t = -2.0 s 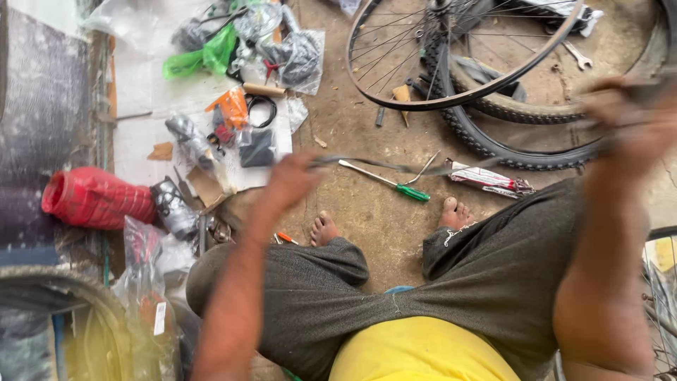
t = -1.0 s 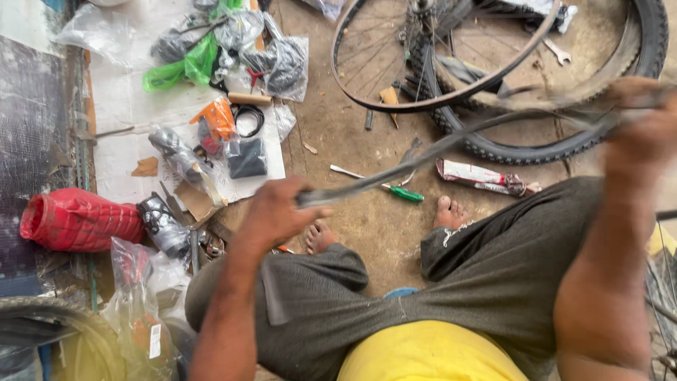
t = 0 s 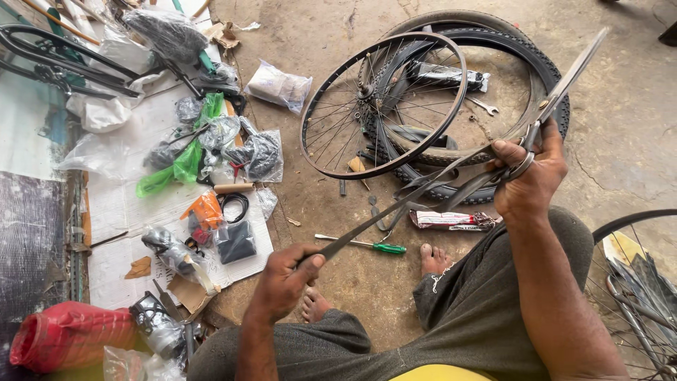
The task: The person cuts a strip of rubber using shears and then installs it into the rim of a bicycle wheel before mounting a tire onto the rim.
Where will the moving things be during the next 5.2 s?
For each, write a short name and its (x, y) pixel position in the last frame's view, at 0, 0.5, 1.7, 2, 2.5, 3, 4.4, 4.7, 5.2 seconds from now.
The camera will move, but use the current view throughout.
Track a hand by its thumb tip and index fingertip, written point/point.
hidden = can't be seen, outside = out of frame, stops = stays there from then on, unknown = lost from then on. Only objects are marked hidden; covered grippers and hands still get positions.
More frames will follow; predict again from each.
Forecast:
long black rubber strip: (434, 182) (366, 265) (391, 239) (390, 241) (385, 237) (387, 240) (414, 203) (431, 222) (434, 244)
large metal shears: (547, 106) (407, 140) (424, 137) (415, 145) (396, 152) (399, 152) (428, 149) (491, 157) (486, 160)
left hand: (322, 262)/(325, 266) (337, 217)/(335, 218) (382, 213)/(385, 189) (381, 214)/(384, 197) (379, 214)/(382, 209) (377, 212)/(381, 205) (390, 203)/(394, 198) (389, 170)/(394, 173) (423, 203)/(427, 199)
right hand: (497, 143)/(535, 108) (401, 198)/(416, 144) (407, 195)/(426, 146) (399, 201)/(421, 142) (395, 213)/(402, 153) (391, 216)/(405, 149) (418, 214)/(434, 149) (462, 204)/(481, 153) (455, 214)/(483, 156)

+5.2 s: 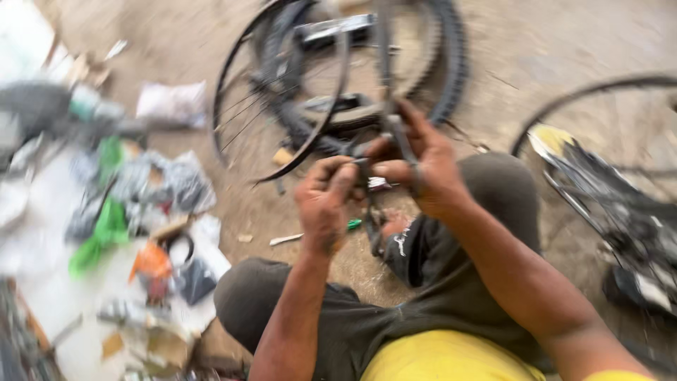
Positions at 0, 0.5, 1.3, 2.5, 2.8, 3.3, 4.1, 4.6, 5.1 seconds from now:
long black rubber strip: (370, 206) (358, 200) (361, 215) (348, 222) (330, 205) (324, 201) (319, 201) (311, 201) (328, 198)
large metal shears: (388, 101) (327, 120) (325, 110) (313, 146) (314, 170) (319, 175) (568, 89) (485, 263) (485, 263)
left hand: (346, 169)/(350, 163) (347, 168)/(351, 164) (349, 180)/(349, 173) (322, 165)/(322, 158) (303, 159)/(303, 153) (293, 163)/(296, 158) (243, 171)/(282, 152) (231, 168)/(276, 153) (244, 159)/(288, 145)
right hand: (375, 170)/(387, 97) (366, 170)/(376, 96) (353, 170)/(373, 104) (341, 217)/(343, 139) (347, 240)/(341, 152) (346, 236)/(339, 158) (509, 117)/(547, 83) (489, 216)/(501, 209) (358, 179)/(335, 157)

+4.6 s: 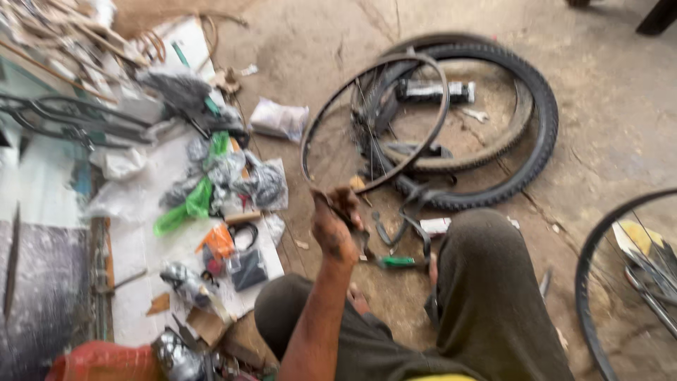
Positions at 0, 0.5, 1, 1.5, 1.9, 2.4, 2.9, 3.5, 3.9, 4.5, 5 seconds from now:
long black rubber strip: (368, 235) (384, 236) (331, 226) (384, 227) (394, 241) (397, 234) (389, 242) (398, 222) (409, 218) (371, 233) (377, 253)
left hand: (312, 192)/(349, 189) (324, 187)/(360, 184) (150, 273)/(211, 269) (290, 242)/(274, 225) (400, 254)/(394, 230) (356, 260)/(353, 241) (329, 258)/(334, 274) (385, 240)/(373, 213) (421, 233)/(411, 220) (344, 236)/(344, 237) (324, 316)/(314, 332)
right hand: (540, 306)/(555, 303) (413, 227)/(395, 205) (392, 190)/(386, 184) (407, 223)/(410, 233) (408, 239)/(397, 244) (450, 239)/(427, 224) (436, 224)/(457, 234) (423, 223)/(411, 222) (422, 223)/(412, 218) (428, 222)/(422, 219) (601, 270)/(608, 271)

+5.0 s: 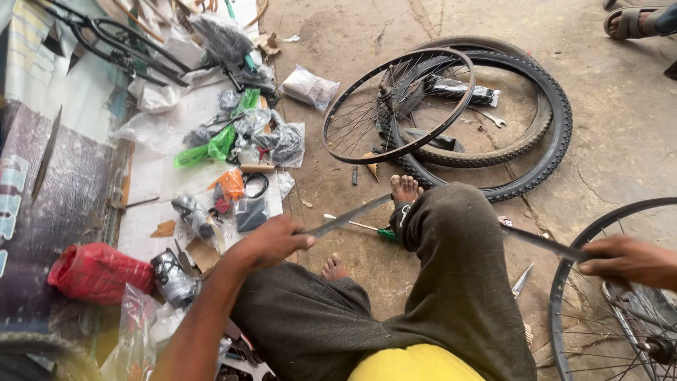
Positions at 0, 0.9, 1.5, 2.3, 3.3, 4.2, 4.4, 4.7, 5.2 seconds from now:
long black rubber strip: (376, 203) (377, 226) (353, 194) (319, 166) (335, 178) (340, 179) (350, 185) (346, 187) (343, 188)
left hand: (315, 239)/(303, 252) (244, 225)/(257, 229) (263, 124)/(266, 132) (291, 116)/(289, 105) (313, 123)/(311, 111) (325, 122)/(319, 121) (335, 121)/(329, 120) (341, 129)/(331, 115) (339, 133)/(345, 124)

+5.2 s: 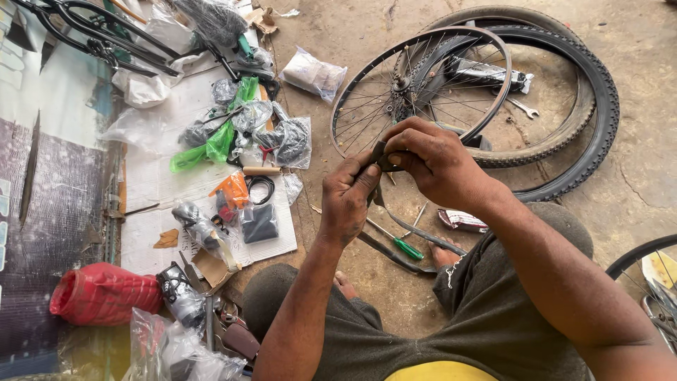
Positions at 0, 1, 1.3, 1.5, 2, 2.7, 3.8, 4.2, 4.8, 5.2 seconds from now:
long black rubber strip: (383, 243) (386, 249) (383, 251) (375, 258) (380, 245) (385, 251) (428, 258) (479, 184) (576, 147) (547, 126)
spoked bicycle wheel without tire: (419, 95) (419, 95) (419, 95) (419, 95) (419, 95) (419, 95) (419, 95) (419, 95) (421, 89) (398, 66)
left hand: (375, 169)/(380, 155) (375, 170)/(382, 166) (361, 173)/(363, 167) (365, 184)/(366, 176) (366, 186)/(370, 176) (373, 194)/(363, 188) (427, 232)/(430, 218) (410, 184)/(408, 176) (447, 144)/(445, 136) (408, 76)/(400, 70)
right hand: (391, 158)/(391, 153) (387, 158)/(387, 154) (381, 163)/(368, 182) (386, 177)/(387, 190) (382, 187)/(387, 187) (391, 204)/(380, 182) (444, 228)/(450, 240) (574, 97)/(568, 120) outside outside/(666, 63)

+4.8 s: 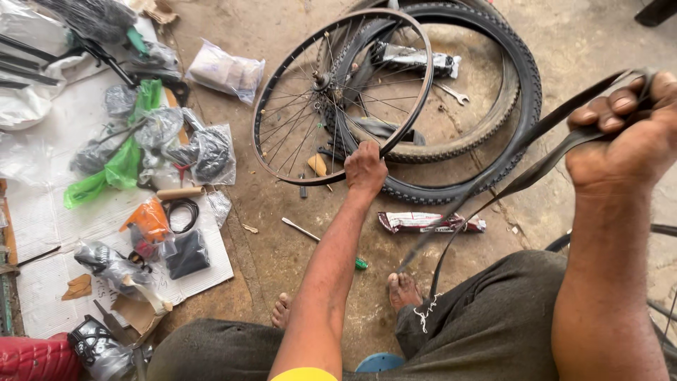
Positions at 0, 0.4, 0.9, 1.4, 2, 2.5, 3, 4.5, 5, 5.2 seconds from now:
long black rubber strip: (502, 175) (472, 158) (415, 162) (390, 226) outside outside (289, 380) (276, 341) (283, 319) (278, 321)
spoked bicycle wheel without tire: (341, 95) (305, 82) (204, 217) (207, 276) (247, 298) (228, 321) (224, 315) (207, 378) (223, 360) (221, 361)
left hand: (377, 154)/(374, 146) (317, 96)/(306, 89) (145, 246)/(131, 254) (184, 322)/(162, 302) (238, 286)/(201, 267) (232, 299)/(188, 276) (221, 280)/(183, 263) (234, 354)/outside (239, 324)/(210, 362) (233, 326)/(209, 351)
right hand: (663, 85)/(641, 103) (606, 78)/(588, 93) (553, 45)/(534, 68) unknown

